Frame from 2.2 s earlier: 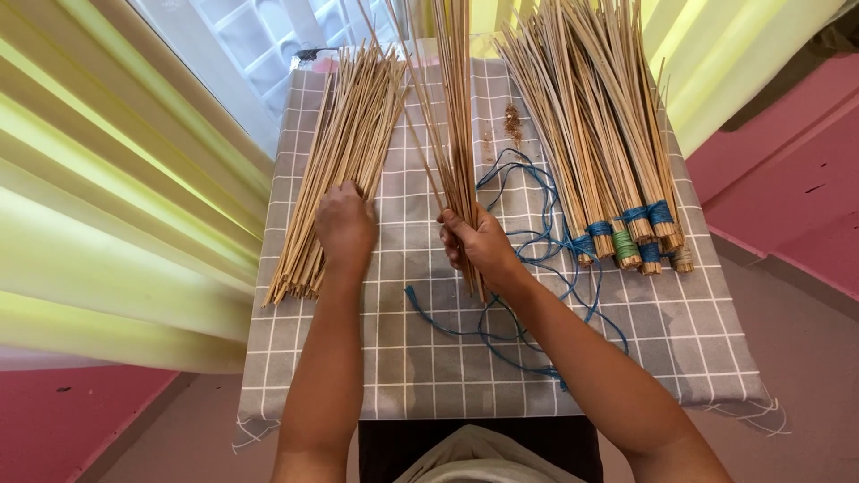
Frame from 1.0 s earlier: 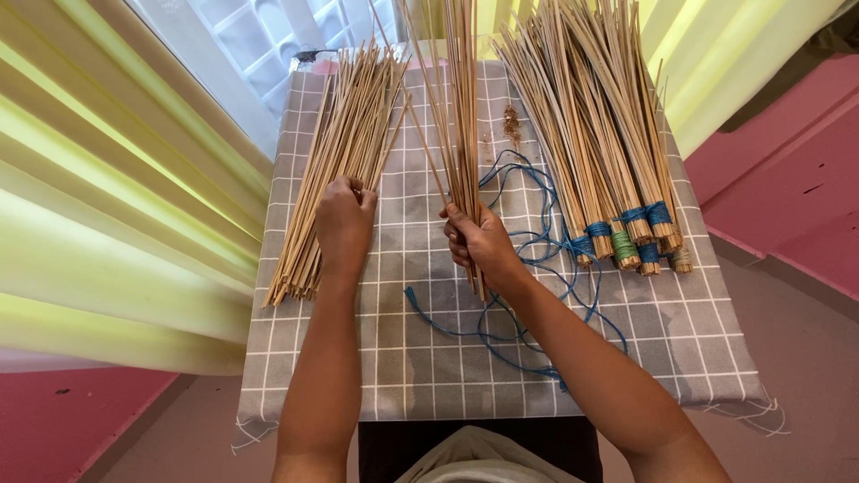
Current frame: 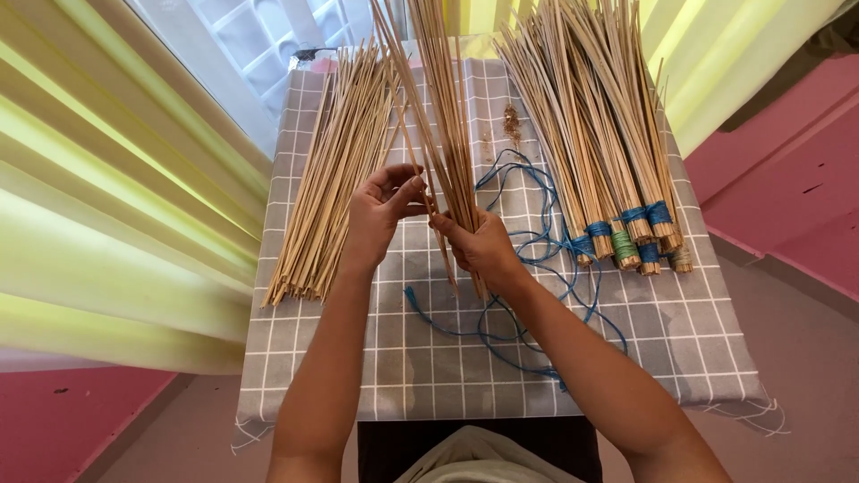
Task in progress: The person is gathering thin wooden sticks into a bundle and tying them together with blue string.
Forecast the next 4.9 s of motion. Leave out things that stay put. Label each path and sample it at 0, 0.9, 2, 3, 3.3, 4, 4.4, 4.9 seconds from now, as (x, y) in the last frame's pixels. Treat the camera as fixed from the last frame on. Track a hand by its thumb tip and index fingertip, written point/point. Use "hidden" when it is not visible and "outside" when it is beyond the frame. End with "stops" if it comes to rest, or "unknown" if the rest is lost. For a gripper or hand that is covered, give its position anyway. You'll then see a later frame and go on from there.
thin wooden stick: hidden hidden hidden hidden hidden (381, 192) (413, 184) hidden
left hand: (421, 179)/(419, 167) (371, 210)/(359, 213) (377, 214)/(358, 211) (404, 192)/(400, 192) (356, 208)/(343, 202) (369, 164)/(369, 162) (390, 172)/(392, 175) (363, 209)/(354, 208)
right hand: (432, 214)/(445, 228) (435, 209)/(437, 219) (431, 213)/(434, 223) (447, 204)/(441, 204) (447, 202)/(435, 206) (442, 206)/(441, 210) (434, 212)/(435, 219) (443, 204)/(435, 213)

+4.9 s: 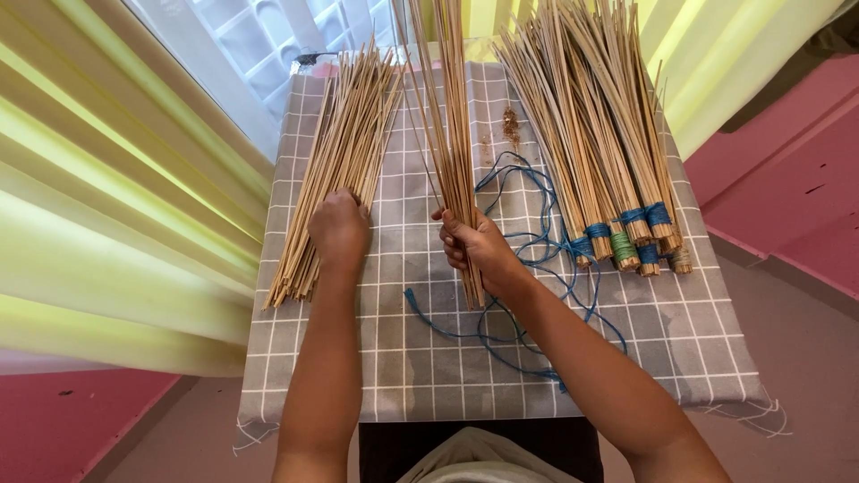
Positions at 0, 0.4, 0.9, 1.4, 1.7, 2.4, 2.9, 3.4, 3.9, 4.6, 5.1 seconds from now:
thin wooden stick: hidden hidden (343, 173) (412, 188) hidden hidden hidden hidden hidden hidden hidden
thin wooden stick: hidden hidden (391, 210) (391, 210) (391, 210) (407, 203) (442, 204) hidden hidden hidden hidden
left hand: (364, 212)/(355, 212) (361, 209)/(353, 213) (337, 161)/(333, 160) (406, 178)/(403, 175) (393, 183)/(391, 198) (405, 191)/(405, 196) (438, 195)/(436, 194) (387, 216)/(376, 219) (403, 188)/(400, 184) (395, 216)/(380, 218) (389, 194)/(381, 196)

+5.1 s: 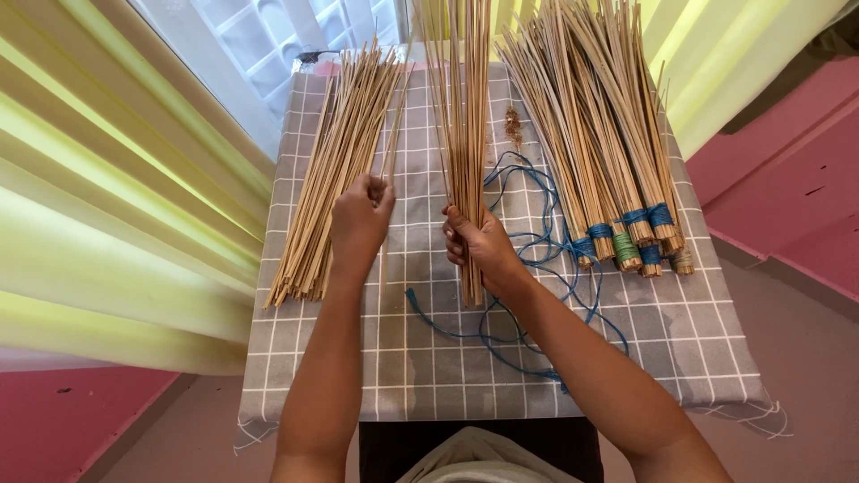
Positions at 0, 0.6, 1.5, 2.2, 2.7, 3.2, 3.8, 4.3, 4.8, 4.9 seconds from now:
thin wooden stick: (389, 188) (439, 182) hidden hidden hidden hidden hidden hidden hidden hidden
thin wooden stick: hidden (389, 144) (389, 144) (386, 160) (442, 168) (441, 180) hidden hidden hidden hidden
left hand: (391, 192)/(383, 194) (443, 195)/(437, 192) (420, 186)/(420, 186) (378, 210)/(365, 207) (441, 196)/(441, 192) (349, 205)/(333, 200) (342, 191)/(337, 188) (438, 198)/(434, 185) (353, 202)/(346, 199) (352, 205)/(338, 197)

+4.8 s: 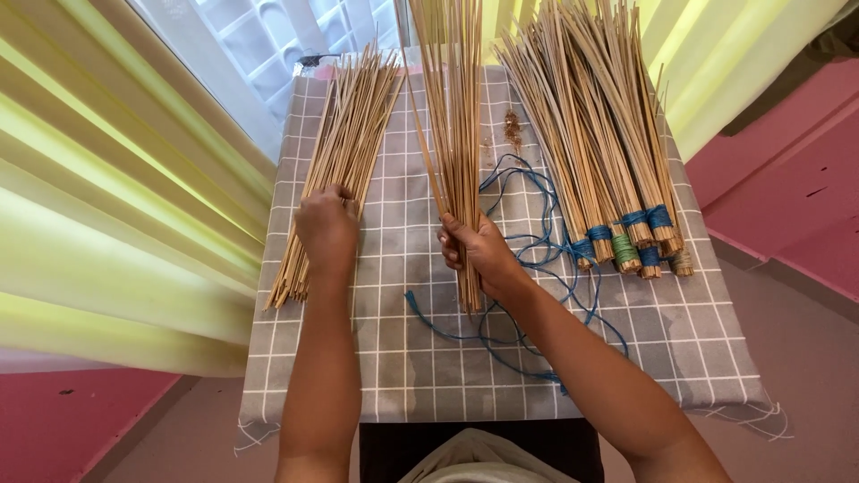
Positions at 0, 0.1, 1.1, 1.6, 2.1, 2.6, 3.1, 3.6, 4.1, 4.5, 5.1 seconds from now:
bundle of thin wooden sticks: (458, 153) (458, 154) (460, 154) (459, 155) (455, 153) (459, 155) (463, 153) (477, 147) (411, 92) (398, 100) (466, 120)
left hand: (354, 205)/(347, 201) (353, 207)/(339, 199) (350, 206)/(343, 209) (339, 204)/(333, 206) (388, 177)/(386, 176) (405, 196)/(396, 198) (401, 190)/(393, 186) (458, 197)/(454, 186) (444, 82)/(436, 139) (447, 111)/(429, 140) (493, 159)/(482, 196)
right hand: (444, 211)/(449, 219) (444, 211)/(449, 219) (444, 211)/(448, 219) (444, 210)/(451, 221) (444, 213)/(444, 222) (448, 211)/(445, 216) (452, 207)/(447, 214) (456, 202)/(455, 210) (460, 219)/(429, 208) (489, 188)/(469, 194) (440, 237)/(453, 217)

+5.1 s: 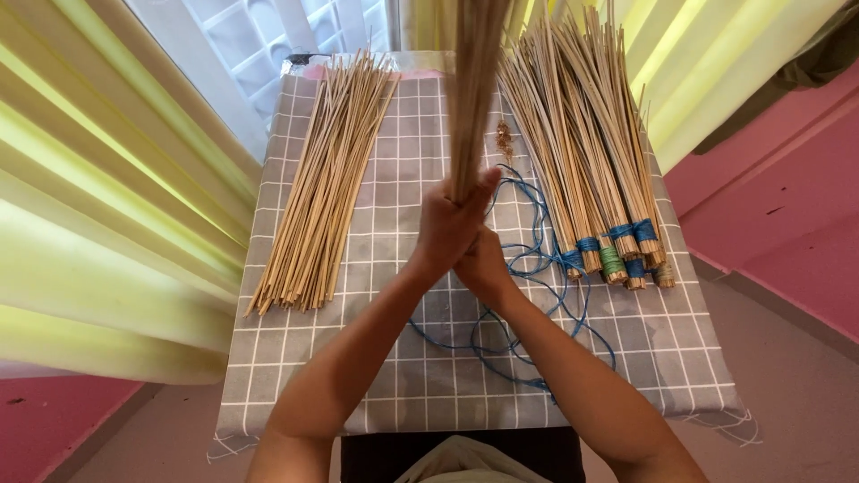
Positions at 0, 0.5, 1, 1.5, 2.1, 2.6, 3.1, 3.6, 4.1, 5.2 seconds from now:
bundle of thin wooden sticks: (468, 127) (431, 122) (361, 109) (398, 104) (403, 103) (411, 114) (412, 112) (395, 107) (258, 126) (308, 191)
blue string: (532, 272) (532, 272) (510, 274) (516, 280) (549, 305) stops
left hand: (496, 168)/(483, 203) (487, 169)/(467, 211) (414, 128)/(406, 162) (440, 134)/(426, 170) (452, 155)/(430, 198) (455, 159)/(435, 193) (460, 166)/(436, 203) (439, 158)/(428, 200) (364, 151)/(363, 195) (444, 250)/(444, 251)
right hand: (437, 243)/(450, 223) (422, 259)/(453, 275) (484, 192)/(466, 199) (547, 209)/(534, 204) (396, 218)/(405, 234) (397, 221)/(405, 234) (395, 228)/(402, 241) (394, 231)/(398, 239) (418, 241)/(429, 245) (432, 298)/(466, 296)

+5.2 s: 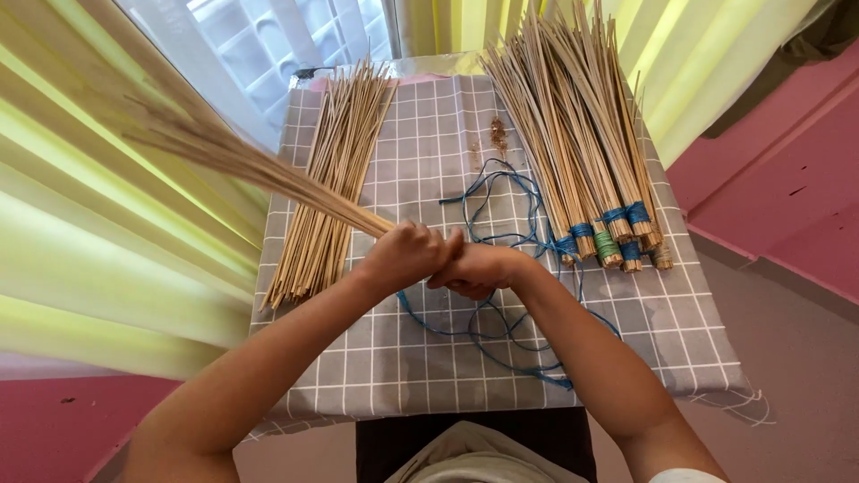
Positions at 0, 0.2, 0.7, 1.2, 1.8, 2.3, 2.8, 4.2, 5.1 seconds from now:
bundle of thin wooden sticks: (309, 192) (295, 210) (284, 232) (289, 264) (260, 278) (243, 269) (242, 270) (269, 267) (313, 238)
blue string: (517, 248) (517, 248) (517, 248) (517, 248) (517, 248) (517, 248) (517, 248) (495, 255) (511, 250)
left hand: (439, 241)/(439, 243) (437, 246)/(435, 250) (415, 242)/(409, 249) (423, 247)/(416, 246) (408, 243)/(397, 234) (408, 244)/(401, 245) (405, 253)/(398, 253) (415, 243)/(409, 247) (449, 220)/(454, 210)
right hand: (428, 287)/(460, 284) (427, 286)/(463, 282) (433, 256)/(436, 242) (464, 190)/(448, 210) (438, 218)/(435, 209) (442, 238)/(444, 233) (448, 237)/(452, 234) (517, 159)/(485, 169) (524, 153)/(500, 164)

